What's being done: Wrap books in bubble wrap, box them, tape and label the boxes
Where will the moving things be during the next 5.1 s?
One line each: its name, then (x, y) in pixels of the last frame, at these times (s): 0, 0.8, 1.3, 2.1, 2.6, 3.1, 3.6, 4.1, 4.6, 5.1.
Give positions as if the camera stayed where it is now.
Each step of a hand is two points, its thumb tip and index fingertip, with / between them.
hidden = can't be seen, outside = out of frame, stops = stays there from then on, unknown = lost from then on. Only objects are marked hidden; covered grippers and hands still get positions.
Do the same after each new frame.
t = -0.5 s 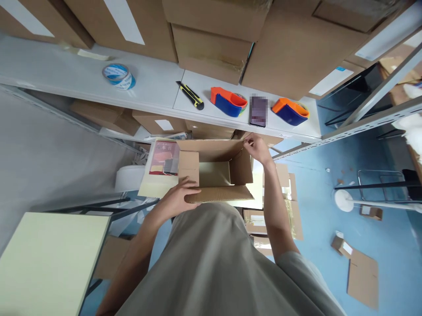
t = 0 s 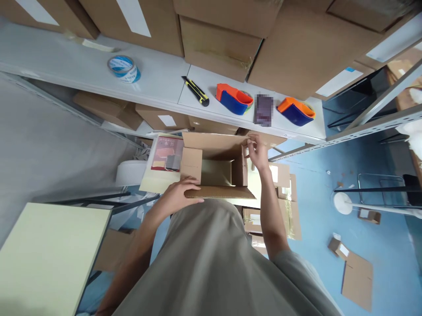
brown cardboard box with white labels: (216, 165) (215, 169) (217, 169) (219, 166) (219, 170) (220, 179) stops
red-orange and blue tape dispenser: (234, 99) (234, 99) (234, 99) (234, 99) (234, 99) (234, 99) (227, 133) (219, 168) (217, 179) (219, 187)
left hand: (203, 201)/(202, 191) (198, 170)/(184, 150) (191, 164)/(193, 162) (196, 159)/(195, 156) (195, 163)/(194, 159) (211, 130)/(215, 124) (209, 145)/(214, 136) (210, 181)/(207, 179) (204, 188)/(199, 169) (204, 196)/(205, 188)
right hand: (248, 142)/(247, 136) (247, 163)/(239, 165) (241, 171)/(239, 165) (243, 163)/(247, 158) (241, 170)/(247, 162) (239, 125)/(241, 113) unknown

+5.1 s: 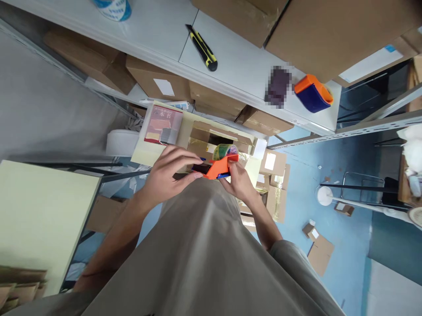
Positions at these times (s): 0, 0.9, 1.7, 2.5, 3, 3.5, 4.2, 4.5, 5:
brown cardboard box with white labels: (220, 143) (220, 143) (202, 146) (212, 151) (217, 152) (221, 149) stops
red-orange and blue tape dispenser: (218, 166) (228, 144) (194, 128) (209, 129) (211, 131) (315, 149) (273, 158) (257, 157) (254, 157)
left hand: (202, 173)/(203, 164) (172, 132)/(173, 138) (189, 139)/(189, 143) (195, 146)/(199, 131) (195, 149)/(198, 136) (197, 149)/(200, 135) (203, 145)/(200, 135) stops
right hand: (217, 177)/(220, 166) (218, 143)/(236, 154) (183, 125)/(202, 132) (200, 128)/(216, 129) (205, 132)/(218, 130) (312, 147)/(333, 153) (272, 159)/(278, 161) (257, 160)/(261, 161) (254, 159)/(256, 163)

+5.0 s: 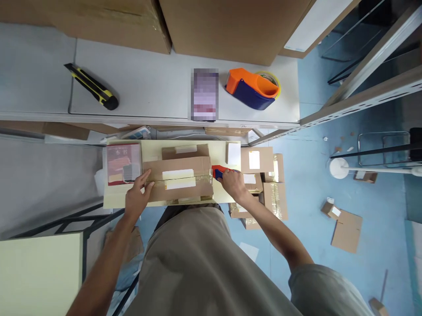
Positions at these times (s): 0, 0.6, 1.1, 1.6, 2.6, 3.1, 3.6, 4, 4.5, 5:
brown cardboard box with white labels: (178, 177) (178, 177) (174, 180) (174, 180) (176, 193) (178, 177) (174, 182) (180, 176) (174, 170) (178, 173)
red-orange and blue tape dispenser: (222, 173) (229, 177) (139, 81) (142, 75) stops
left hand: (153, 182)/(151, 171) (153, 181)/(151, 171) (138, 137)/(129, 109) (143, 172)/(131, 160) (126, 199)/(140, 187) (140, 188)/(154, 187) (113, 177)/(141, 170) (144, 189)/(145, 179) (125, 179)/(123, 172) (117, 174)/(109, 170)
right hand: (219, 178)/(226, 179) (226, 180)/(233, 183) (142, 108)/(145, 98) (174, 145)/(181, 122) unknown

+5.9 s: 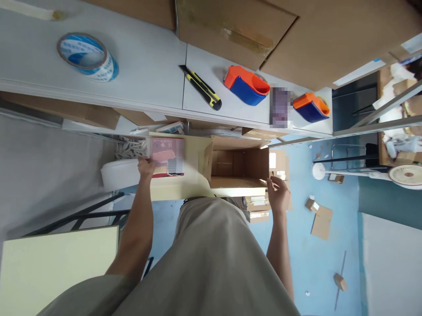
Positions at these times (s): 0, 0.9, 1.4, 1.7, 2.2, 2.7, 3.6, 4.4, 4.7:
red book in bubble wrap: (166, 157) (277, 165) (269, 173) (257, 173) (245, 170) (237, 165) (238, 163) hidden hidden
left hand: (152, 161)/(149, 159) (256, 177)/(273, 170) (264, 174)/(274, 177) (256, 174)/(265, 172) (238, 168)/(246, 166) (230, 168)/(235, 165) (224, 177)/(213, 155) (219, 168)/(220, 161) (213, 163)/(214, 160)
right hand: (269, 179)/(269, 178) (266, 170)/(266, 160) (270, 181)/(282, 150) (259, 182)/(255, 167) (255, 168)/(253, 167) unknown

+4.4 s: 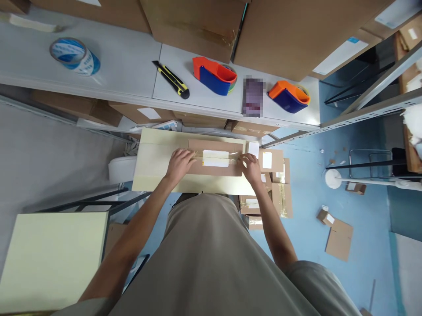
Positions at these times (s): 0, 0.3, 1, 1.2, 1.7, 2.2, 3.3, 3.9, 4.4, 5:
brown cardboard box with white labels: (215, 158) (215, 158) (202, 151) stops
red-orange and blue tape dispenser: (215, 76) (215, 76) (215, 76) (215, 76) (212, 78) (206, 150) (183, 168) (178, 160) (169, 155) (185, 154)
left hand: (195, 159)/(198, 153) (191, 154)/(193, 152) (193, 143)/(198, 143) (194, 113)/(207, 105) (204, 118)/(209, 119) (198, 169)/(198, 167) (162, 161)/(168, 156) (155, 150)/(161, 154) (150, 145)/(154, 149) (171, 153)/(174, 157)
right hand: (241, 160)/(237, 158) (241, 159)/(238, 159) (237, 147)/(233, 146) (227, 106)/(225, 97) (217, 91)/(219, 83) (203, 165)/(208, 161) (192, 186)/(196, 175) (189, 178)/(191, 169) (176, 175)/(189, 168) (182, 157)/(202, 162)

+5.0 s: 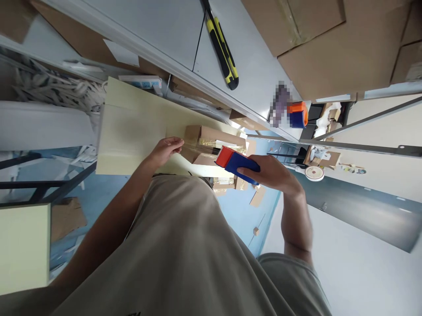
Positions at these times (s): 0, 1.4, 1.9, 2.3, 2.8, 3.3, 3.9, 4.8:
brown cardboard box with white labels: (210, 146) (215, 151) (222, 151) (221, 150) (220, 149) (219, 148) (218, 148) (224, 156)
red-orange and blue tape dispenser: (237, 165) (230, 155) (294, 168) (271, 161) (250, 155) (253, 155) (258, 155) (236, 173)
left hand: (186, 142)/(182, 144) (203, 152)/(204, 145) (204, 152)/(204, 143) (205, 153)/(204, 142) (210, 149)/(206, 142) (211, 148)/(207, 140) (203, 152)/(197, 150) (219, 180)/(220, 167)
right hand: (237, 169)/(249, 173) (222, 158)/(239, 159) (289, 172)/(296, 172) (267, 163)/(271, 163) (247, 159)/(250, 155) unknown

